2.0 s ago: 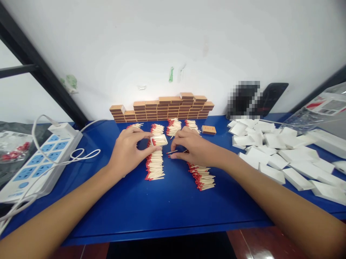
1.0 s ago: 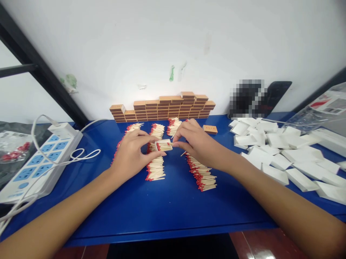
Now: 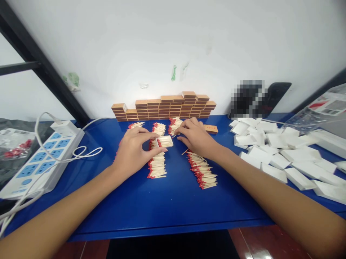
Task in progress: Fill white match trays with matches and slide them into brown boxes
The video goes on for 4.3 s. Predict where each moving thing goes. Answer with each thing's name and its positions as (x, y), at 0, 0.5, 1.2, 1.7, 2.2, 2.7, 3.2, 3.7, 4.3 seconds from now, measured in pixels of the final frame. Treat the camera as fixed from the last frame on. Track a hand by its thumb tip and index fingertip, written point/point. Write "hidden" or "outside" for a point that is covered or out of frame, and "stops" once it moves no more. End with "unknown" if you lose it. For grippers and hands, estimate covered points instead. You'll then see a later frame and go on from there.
small bunch of matches: (175, 136) (176, 139) (176, 139) (177, 139) (176, 140) (172, 137) (169, 144) hidden hidden
left hand: (164, 149)/(159, 137) (164, 149)/(158, 137) (165, 148)/(158, 137) (165, 148)/(159, 137) (165, 148)/(159, 137) (164, 149)/(159, 137) (168, 153)/(163, 141) stops
right hand: (179, 136)/(175, 135) (178, 137)/(180, 138) (179, 134)/(181, 137) (179, 134)/(180, 136) (177, 139)/(180, 140) (174, 136)/(177, 138) (170, 143)/(171, 146) stops

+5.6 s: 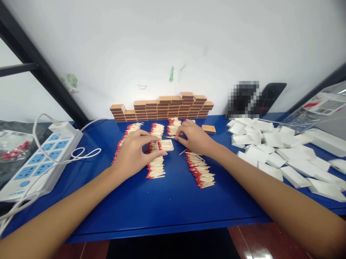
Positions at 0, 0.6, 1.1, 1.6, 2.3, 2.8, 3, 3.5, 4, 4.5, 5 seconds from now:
brown matchbox: (208, 129) (208, 129) (208, 129) (208, 129) (208, 129) (208, 129) (208, 129) (208, 129) (208, 125) (215, 102) (209, 102)
right hand: (176, 137)/(178, 139) (180, 137)/(183, 140) (180, 141)/(183, 141) (182, 138)/(184, 140) (171, 141)/(173, 146) (171, 143)/(173, 147) (171, 144)/(172, 147) (207, 130)/(210, 125) (210, 129)/(213, 128) (216, 105)/(215, 101) (210, 105)/(211, 99)

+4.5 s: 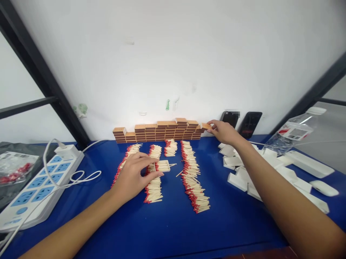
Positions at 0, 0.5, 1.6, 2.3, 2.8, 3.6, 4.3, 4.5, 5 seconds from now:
white tray filled with matches: (162, 166) (162, 166) (161, 166) (162, 165) (161, 165) (160, 161) (153, 157) stops
brown matchbox: (207, 127) (202, 126) (202, 126) (208, 136) (203, 149) stops
left hand: (162, 173)/(160, 161) (161, 174)/(160, 162) (161, 172)/(158, 160) (161, 173)/(158, 161) (160, 172)/(158, 160) (159, 169)/(156, 156) (153, 163)/(149, 152) stops
right hand: (208, 130)/(207, 125) (203, 129)/(204, 124) (200, 129)/(200, 124) (210, 137)/(212, 138) (204, 149)/(207, 149) (189, 143)/(202, 149) (165, 136)/(168, 135) (146, 132)/(147, 125) (140, 127)/(137, 124)

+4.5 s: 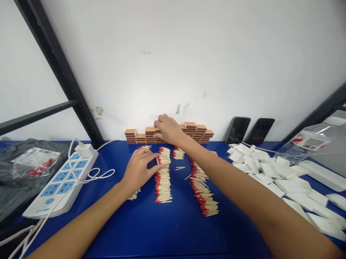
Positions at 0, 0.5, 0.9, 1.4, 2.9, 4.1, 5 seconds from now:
brown matchbox sleeve: (150, 129) (149, 129) (149, 130) (148, 125) (182, 162) (216, 151) (216, 153)
left hand: (165, 166)/(160, 155) (166, 167)/(161, 156) (165, 166)/(161, 155) (164, 164)/(159, 154) (170, 169)/(165, 157) (171, 173)/(168, 161) (171, 172)/(169, 164)
right hand: (156, 135)/(158, 128) (151, 129)/(148, 126) (151, 133)/(149, 133) (147, 125)/(147, 122) (185, 170)/(185, 160) (216, 154)/(220, 149) (238, 150)/(241, 151)

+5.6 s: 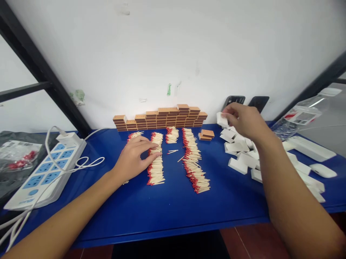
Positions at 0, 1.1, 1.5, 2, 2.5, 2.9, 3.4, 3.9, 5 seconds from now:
white match tray: (222, 120) (161, 145) (160, 145) (160, 144) (161, 145) (159, 146) (166, 149) stops
left hand: (160, 153)/(160, 147) (159, 151)/(155, 143) (159, 150)/(154, 142) (160, 150)/(153, 142) (160, 152)/(154, 142) (159, 152)/(153, 143) (164, 157)/(160, 146) stops
right hand: (223, 115)/(222, 116) (181, 161)/(181, 164) (175, 149)/(172, 149) (175, 151)/(176, 154) (176, 152)/(175, 151) (177, 148)/(179, 151) (170, 149)/(170, 151) (171, 155)/(170, 146) (186, 143)/(190, 146)

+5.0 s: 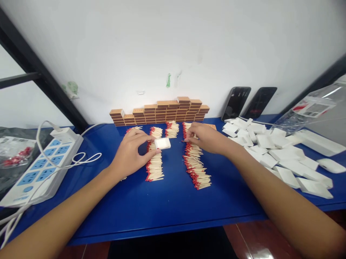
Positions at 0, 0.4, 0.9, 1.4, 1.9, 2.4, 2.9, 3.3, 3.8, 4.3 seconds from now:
right hand: (186, 138)/(190, 141) (198, 141)/(199, 140) (200, 145)/(199, 147) (199, 146)/(201, 146) (196, 144)/(195, 143) (198, 144)/(197, 144) (200, 145)/(199, 145) (200, 148)/(202, 147) (200, 148)/(205, 147) (199, 151)/(205, 150)

